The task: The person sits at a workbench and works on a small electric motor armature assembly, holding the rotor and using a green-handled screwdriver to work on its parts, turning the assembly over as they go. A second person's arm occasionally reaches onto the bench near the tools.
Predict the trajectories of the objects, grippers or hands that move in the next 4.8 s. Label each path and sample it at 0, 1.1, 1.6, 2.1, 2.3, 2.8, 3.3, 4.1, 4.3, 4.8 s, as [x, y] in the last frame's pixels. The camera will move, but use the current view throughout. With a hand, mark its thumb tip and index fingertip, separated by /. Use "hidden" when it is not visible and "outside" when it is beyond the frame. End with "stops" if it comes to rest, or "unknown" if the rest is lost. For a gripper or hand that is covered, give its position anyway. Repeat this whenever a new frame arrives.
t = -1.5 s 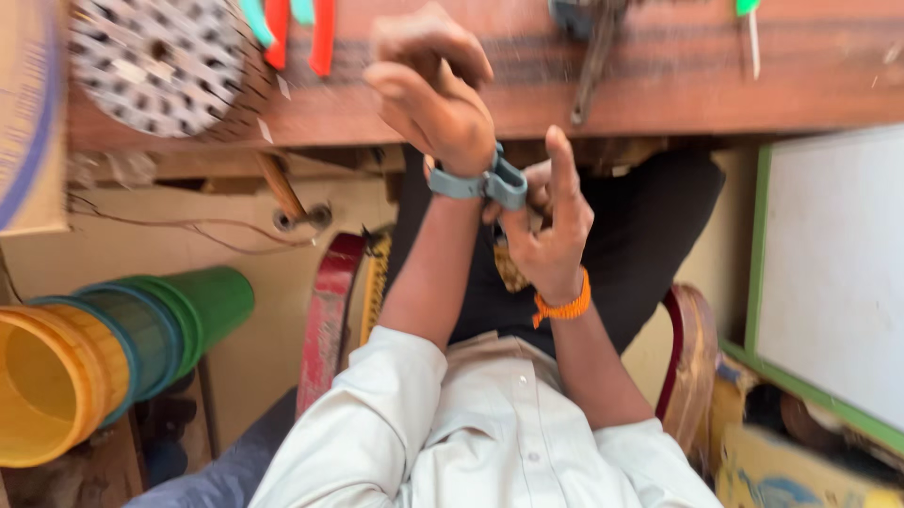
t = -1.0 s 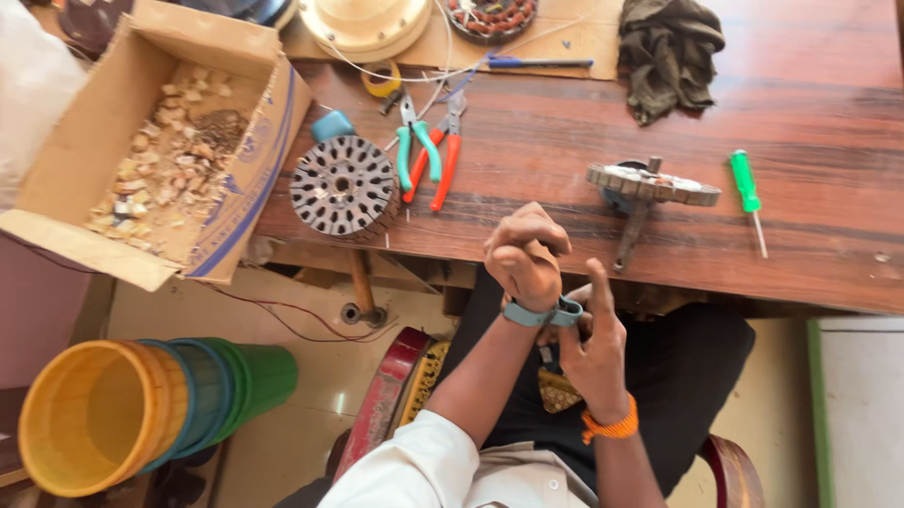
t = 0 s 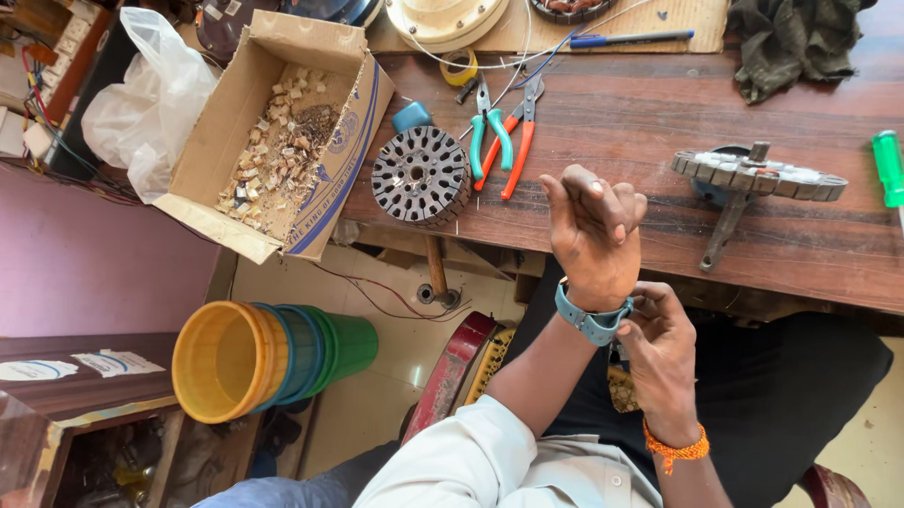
left hand: [538, 179]/[592, 197] [531, 188]/[576, 213] [502, 192]/[566, 211] [551, 200]/[616, 214] [568, 201]/[638, 220] [573, 199]/[624, 209] [570, 183]/[631, 201] [582, 159]/[624, 172] [577, 157]/[618, 170] [549, 170]/[605, 181]
right hand: [621, 322]/[625, 290] [635, 343]/[629, 302] [586, 334]/[603, 298] [637, 327]/[651, 314] [658, 339]/[661, 311] [651, 316]/[663, 304] [649, 324]/[652, 289] [635, 309]/[656, 285] [634, 304]/[650, 279] [642, 308]/[642, 274]

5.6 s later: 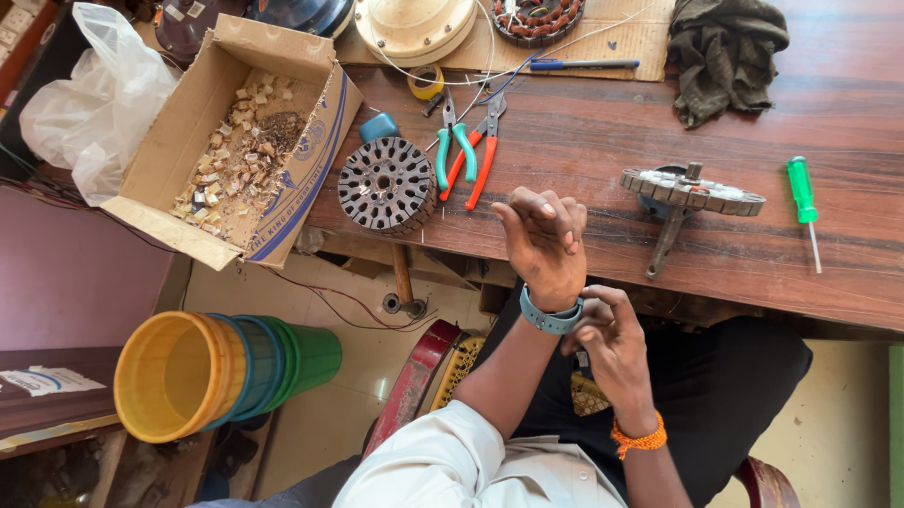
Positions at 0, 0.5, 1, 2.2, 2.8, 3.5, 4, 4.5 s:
green-handled screwdriver: [805, 209] [805, 209] [805, 209] [805, 209] [805, 209] [801, 198] [798, 191] outside
left hand: [494, 208]/[545, 216] [501, 220]/[558, 228] [494, 225]/[554, 230] [448, 400]/[556, 391] [684, 231]/[678, 183] [704, 222]/[692, 122] [658, 228]/[686, 162] [695, 218]/[711, 176]
right hand: [576, 322]/[583, 293] [570, 325]/[584, 300] [573, 327]/[585, 293] outside [757, 270]/[742, 264] unknown

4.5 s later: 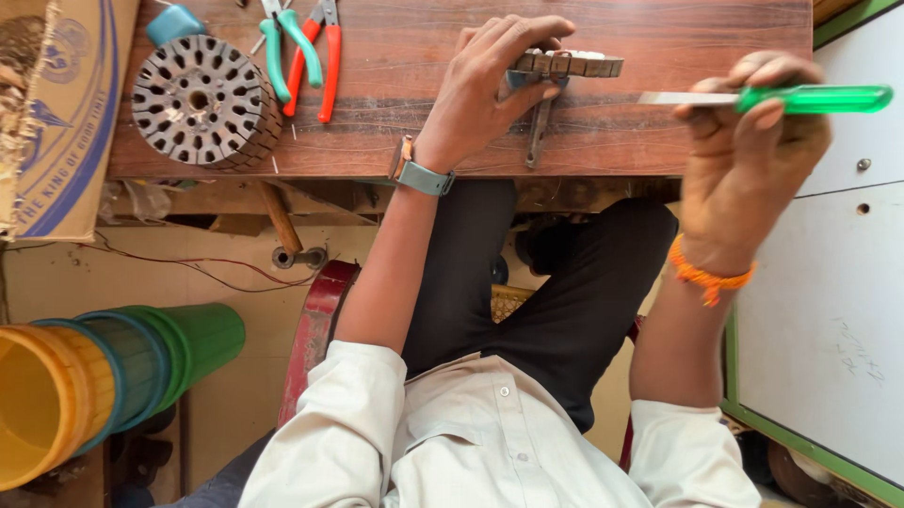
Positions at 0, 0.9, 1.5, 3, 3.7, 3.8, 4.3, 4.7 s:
slotted metal armature disc with shaft: [558, 65] [565, 65] [572, 66] [571, 70] [574, 69] [572, 70] [576, 70] [561, 66]
green-handled screwdriver: [777, 99] [633, 94] [615, 106] [548, 116] [602, 65] [575, 87] [680, 56] [642, 6]
left hand: [559, 88]/[568, 33] [567, 93]/[578, 38] [567, 100]/[588, 38] [577, 89]/[585, 39] [562, 89]/[583, 43] [565, 90]/[584, 44] [561, 82]/[582, 41] [545, 78]/[573, 44]
right hand: [760, 102]/[749, 81] [598, 96]/[621, 84] [599, 106]/[629, 94] [573, 110]/[579, 103] [605, 101]/[618, 93] [593, 103]/[607, 97] [683, 103]/[692, 86] [606, 93]/[601, 107]

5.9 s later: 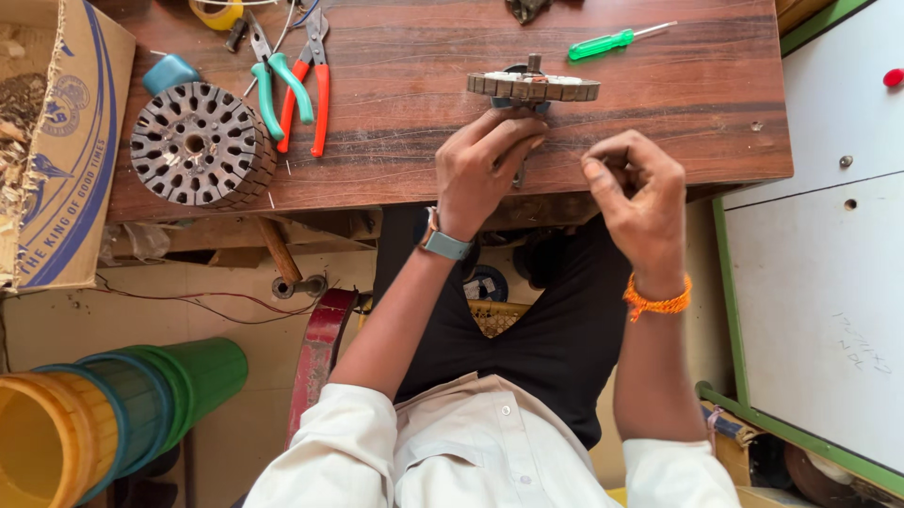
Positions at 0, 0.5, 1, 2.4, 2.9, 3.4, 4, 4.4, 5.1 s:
left hand: [539, 140]/[538, 125] [530, 119]/[531, 112] [535, 108]/[538, 98] [523, 111]/[522, 101] [542, 109]/[548, 62] [537, 113]/[554, 70] [546, 111]/[561, 68] [549, 112]/[559, 63] [546, 110]/[553, 69]
right hand: [585, 160]/[588, 163] [548, 67]/[557, 64] [549, 51]/[554, 37] [567, 48]/[582, 45] [572, 42]/[589, 43] [604, 64]/[606, 57] [587, 88]/[594, 81] [590, 100]/[587, 96] [588, 109]/[584, 103]

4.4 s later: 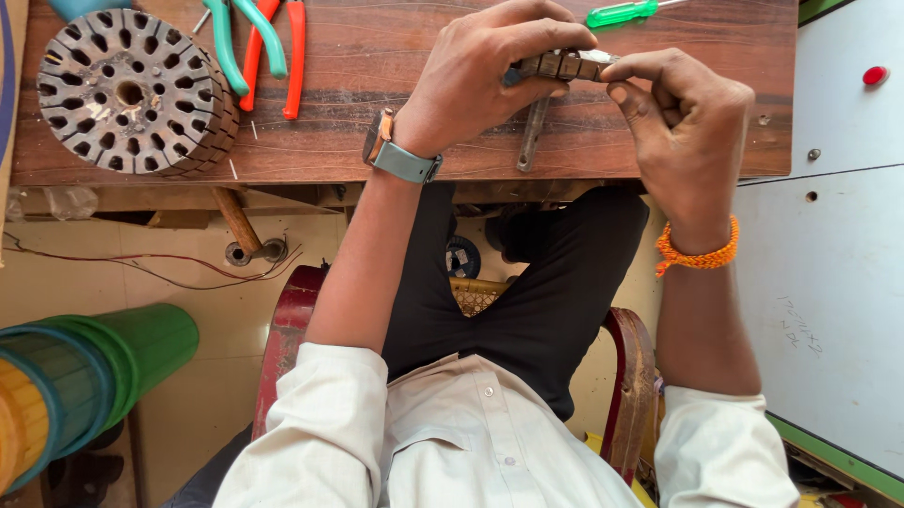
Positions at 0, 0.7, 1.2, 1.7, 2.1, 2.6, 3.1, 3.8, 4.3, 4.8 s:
slotted metal armature disc with shaft: [558, 65] [559, 64] [571, 62] [551, 58] [537, 57] [538, 56] [575, 64] [566, 63] [550, 58] [545, 57]
left hand: [565, 88]/[587, 33] [561, 85]/[578, 39] [550, 95]/[576, 61] [531, 129]/[562, 104] [550, 102]/[547, 88] [549, 94]/[547, 85] [579, 81]/[578, 36] [557, 81]/[578, 36] [546, 119]/[549, 108] [540, 89]/[534, 90]
right hand: [616, 81]/[614, 75] [611, 90]/[608, 83] [576, 121]/[567, 109] [573, 177]/[582, 135] [575, 93]/[587, 79] [584, 42]/[599, 42] [609, 5]/outside [575, 108]/[575, 106] [596, 148]/[595, 136] [585, 25]/[586, 25]

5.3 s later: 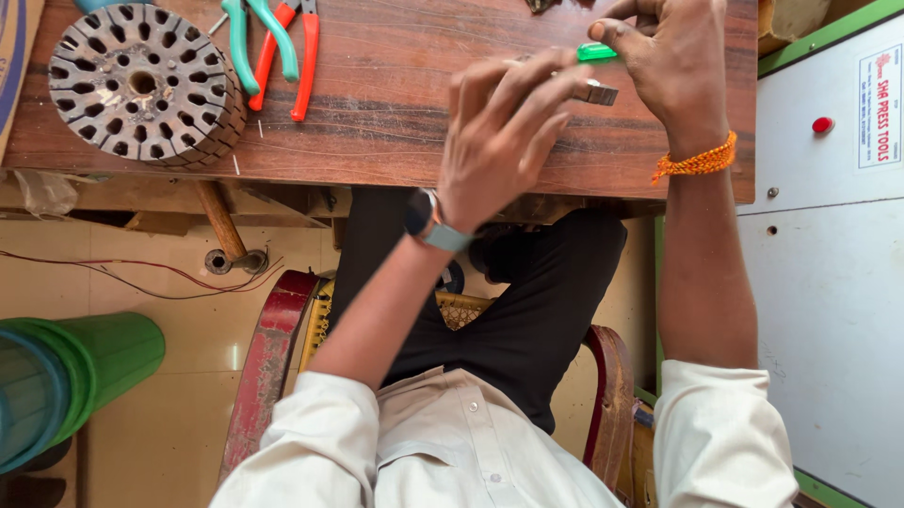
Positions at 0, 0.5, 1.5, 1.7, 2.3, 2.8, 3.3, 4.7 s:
slotted metal armature disc with shaft: [572, 87] [556, 89] [556, 87] [555, 87] [559, 90] [554, 87] [554, 91] [540, 82]
left hand: [561, 108]/[569, 73] [561, 114]/[577, 69] [549, 110]/[578, 69] [546, 109]/[578, 66] [542, 117]/[575, 68] [530, 106]/[564, 58] [527, 147]/[570, 127] [538, 117]/[542, 110]
right hand: [602, 24]/[606, 15] [605, 90]/[612, 86] [574, 121]/[577, 111] [554, 130]/[558, 118] [561, 135]/[555, 118] [561, 145]/[550, 125] [552, 148]/[549, 129] [567, 61]/[578, 60]

